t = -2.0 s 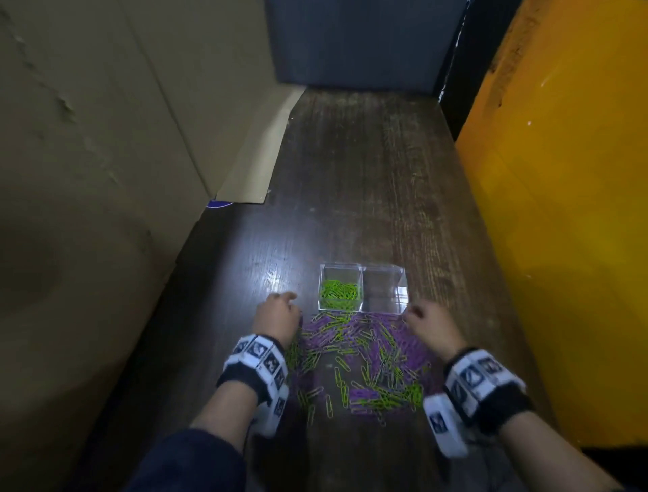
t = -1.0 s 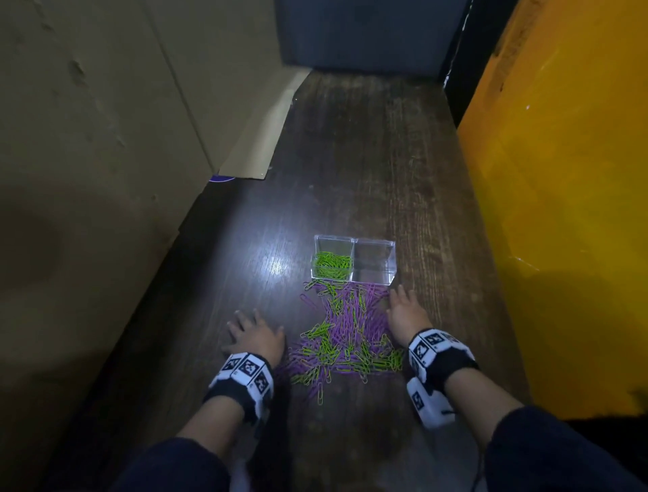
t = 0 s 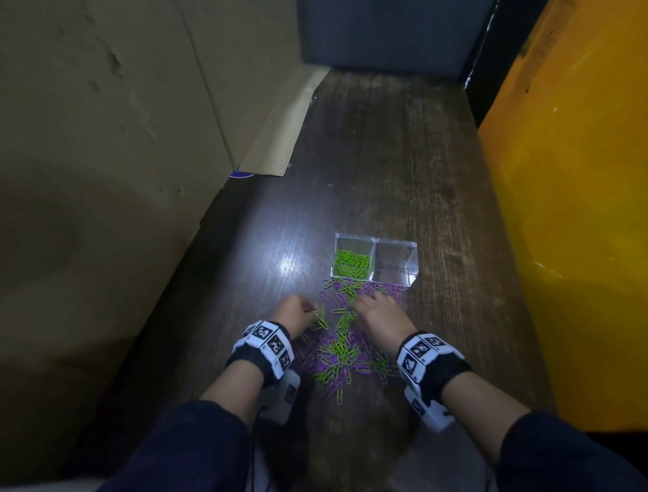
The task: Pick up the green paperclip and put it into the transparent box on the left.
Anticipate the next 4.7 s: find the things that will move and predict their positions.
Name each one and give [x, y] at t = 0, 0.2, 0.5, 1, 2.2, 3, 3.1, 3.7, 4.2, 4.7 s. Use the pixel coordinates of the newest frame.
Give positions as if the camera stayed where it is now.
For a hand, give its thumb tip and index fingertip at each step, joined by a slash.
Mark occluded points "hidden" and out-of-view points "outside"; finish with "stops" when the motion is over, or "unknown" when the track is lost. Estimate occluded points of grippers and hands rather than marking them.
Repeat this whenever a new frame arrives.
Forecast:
left hand: [315, 315]/[315, 312] [300, 305]/[313, 310] [310, 305]/[315, 306] [333, 306]/[322, 323] [330, 308]/[322, 309] [321, 281]/[324, 283] [327, 285]/[334, 274] [344, 322]/[341, 308] [325, 310]/[323, 307] [321, 306]/[316, 307]
right hand: [360, 315]/[345, 301] [340, 321]/[333, 297] [351, 315]/[345, 302] [358, 316]/[366, 316] [357, 290]/[356, 279] [390, 309]/[381, 296] [385, 311]/[374, 300] [353, 330]/[356, 318] [354, 323]/[336, 315] [347, 315]/[351, 313]

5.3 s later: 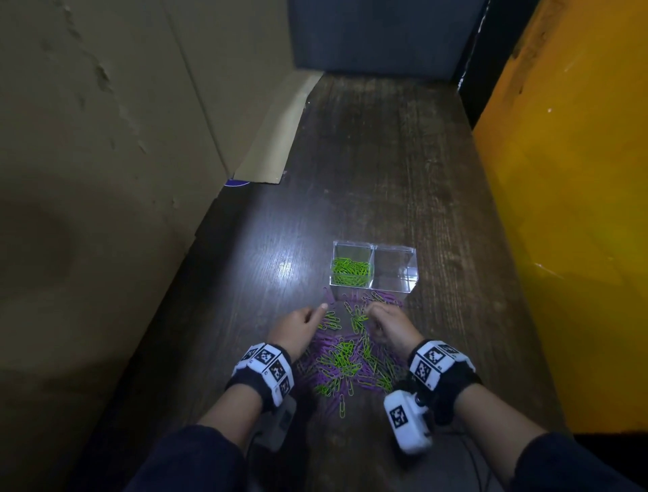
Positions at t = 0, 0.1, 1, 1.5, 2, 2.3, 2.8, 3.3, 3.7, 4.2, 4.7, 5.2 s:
bunch of green paperclips: hidden [371, 320] hidden hidden hidden hidden [355, 319] [368, 316] [385, 330] [392, 329] hidden hidden
left hand: [324, 304]/[317, 328] [331, 307]/[321, 334] [322, 326]/[317, 338] [298, 331]/[316, 335] [335, 355]/[341, 337] [341, 351]/[340, 335] [328, 321]/[326, 327] [304, 307]/[307, 321] [312, 316]/[322, 329] [346, 338]/[334, 328] [331, 321]/[323, 326] [315, 300]/[315, 309]
right hand: [370, 315]/[372, 321] [370, 313]/[371, 320] [371, 334]/[365, 323] [351, 346]/[356, 352] [354, 358]/[353, 334] [349, 360]/[350, 334] [356, 324]/[364, 330] [374, 320]/[367, 325] [372, 306]/[362, 327] [383, 316]/[376, 317] [352, 308]/[353, 296] [361, 297]/[359, 304]

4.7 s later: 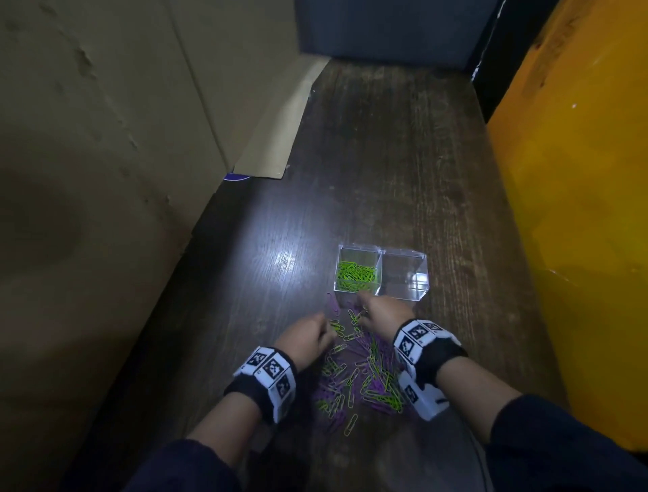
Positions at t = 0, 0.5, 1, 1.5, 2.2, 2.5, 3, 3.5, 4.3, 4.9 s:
bunch of green paperclips: hidden hidden hidden hidden [370, 342] [364, 361] hidden hidden hidden hidden
left hand: [336, 331]/[327, 335] [318, 307]/[319, 316] [310, 328]/[305, 325] [319, 326]/[315, 313] [290, 327]/[301, 331] [318, 358]/[314, 357] [314, 360]/[310, 355] [288, 351]/[288, 353] [290, 323]/[282, 325] [288, 310]/[286, 314]
right hand: [358, 317]/[359, 303] [368, 307]/[366, 315] [329, 333]/[331, 309] [334, 325]/[335, 309] [360, 326]/[353, 332] [350, 346]/[345, 353] [329, 362]/[346, 352] [355, 338]/[359, 348] [355, 319]/[350, 331] [334, 321]/[339, 322]

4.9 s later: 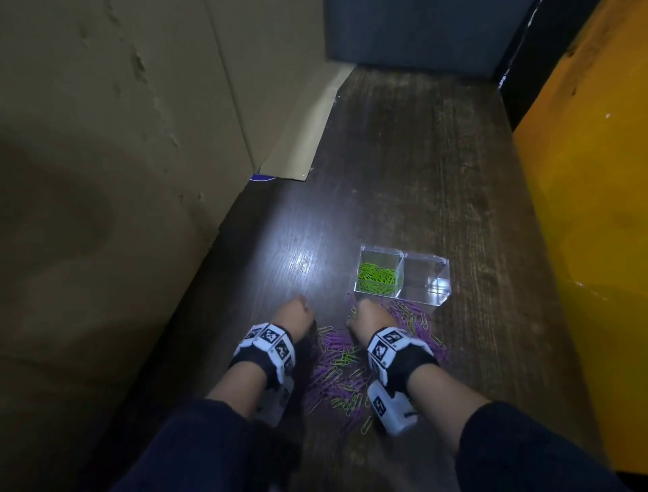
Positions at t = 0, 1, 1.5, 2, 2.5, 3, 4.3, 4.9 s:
pile of green and purple paperclips: [357, 363] [357, 363] [357, 363] [357, 363] [357, 363] [379, 363] [387, 364] [388, 367]
bunch of green paperclips: hidden hidden [400, 273] [382, 270] hidden hidden hidden hidden
left hand: [308, 307]/[306, 311] [312, 340]/[302, 338] [319, 295]/[329, 299] [339, 269]/[348, 276] [384, 252]/[387, 255] [343, 302]/[349, 277] [371, 371]/[394, 348] [404, 374]/[380, 342]
right hand: [353, 321]/[358, 322] [356, 344]/[362, 335] [396, 274]/[395, 280] [383, 254]/[377, 254] [438, 314]/[423, 311] [409, 343]/[411, 320] [423, 380]/[399, 346] [419, 360]/[427, 349]

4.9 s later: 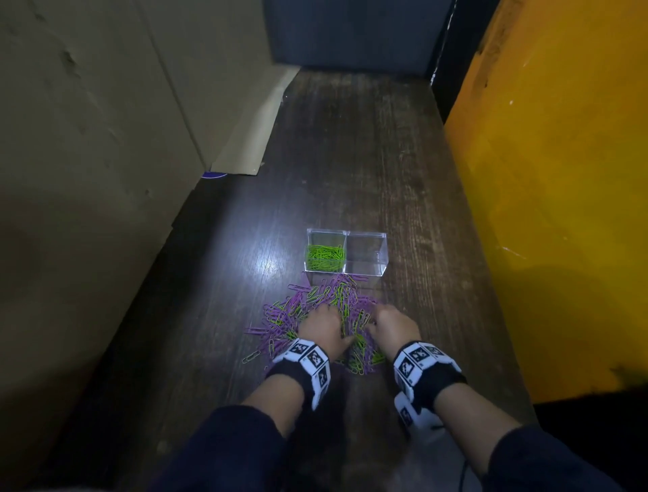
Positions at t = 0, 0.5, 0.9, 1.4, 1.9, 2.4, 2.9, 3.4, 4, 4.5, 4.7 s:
bunch of green paperclips: hidden hidden hidden [397, 349] [397, 349] [384, 346] hidden hidden [389, 333] [396, 329] hidden
left hand: [354, 336]/[332, 312] [332, 331]/[329, 319] [316, 311]/[317, 312] [300, 297]/[299, 304] [278, 313]/[290, 267] [287, 314]/[303, 315] [311, 307]/[315, 311] [327, 335]/[311, 332] [309, 304]/[309, 314] [331, 308]/[334, 306] [331, 308]/[349, 291]
right hand: [367, 322]/[374, 312] [357, 330]/[361, 317] [351, 312]/[352, 320] [371, 301]/[377, 316] [405, 337]/[408, 344] [382, 348]/[388, 359] [398, 334]/[396, 340] [363, 350]/[378, 348] [389, 321]/[384, 319] [382, 309]/[381, 314] [363, 311]/[355, 298]

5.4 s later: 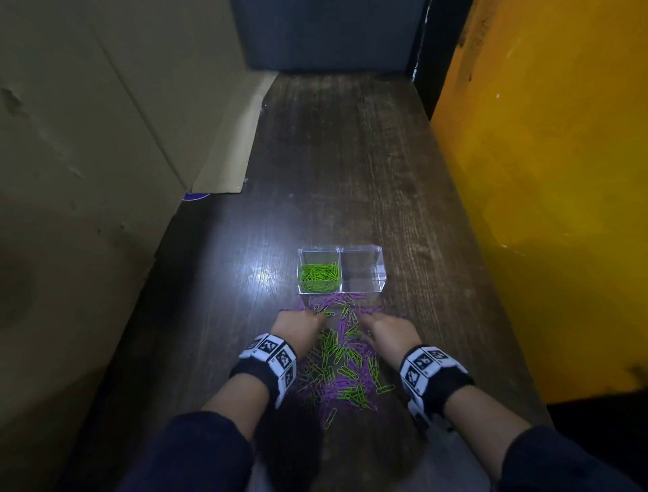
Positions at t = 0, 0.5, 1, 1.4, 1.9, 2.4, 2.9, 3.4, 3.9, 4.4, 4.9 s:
bunch of green paperclips: hidden hidden hidden [350, 313] hidden hidden hidden hidden [376, 314] [383, 334] [357, 337]
left hand: [314, 326]/[319, 321] [320, 349]/[329, 326] [315, 343]/[311, 331] [306, 314]/[313, 314] [321, 313]/[323, 334] [348, 342]/[344, 339] [340, 346]/[322, 336] [337, 348]/[329, 339] [291, 315]/[303, 323] [309, 299]/[307, 322] [323, 325]/[315, 307]
right hand: [360, 332]/[360, 320] [355, 340]/[346, 316] [337, 341]/[332, 330] [342, 313]/[337, 311] [365, 326]/[372, 337] [351, 345]/[368, 352] [357, 339]/[377, 348] [362, 340]/[360, 331] [370, 316]/[363, 321] [364, 307]/[367, 319] [344, 341]/[354, 340]

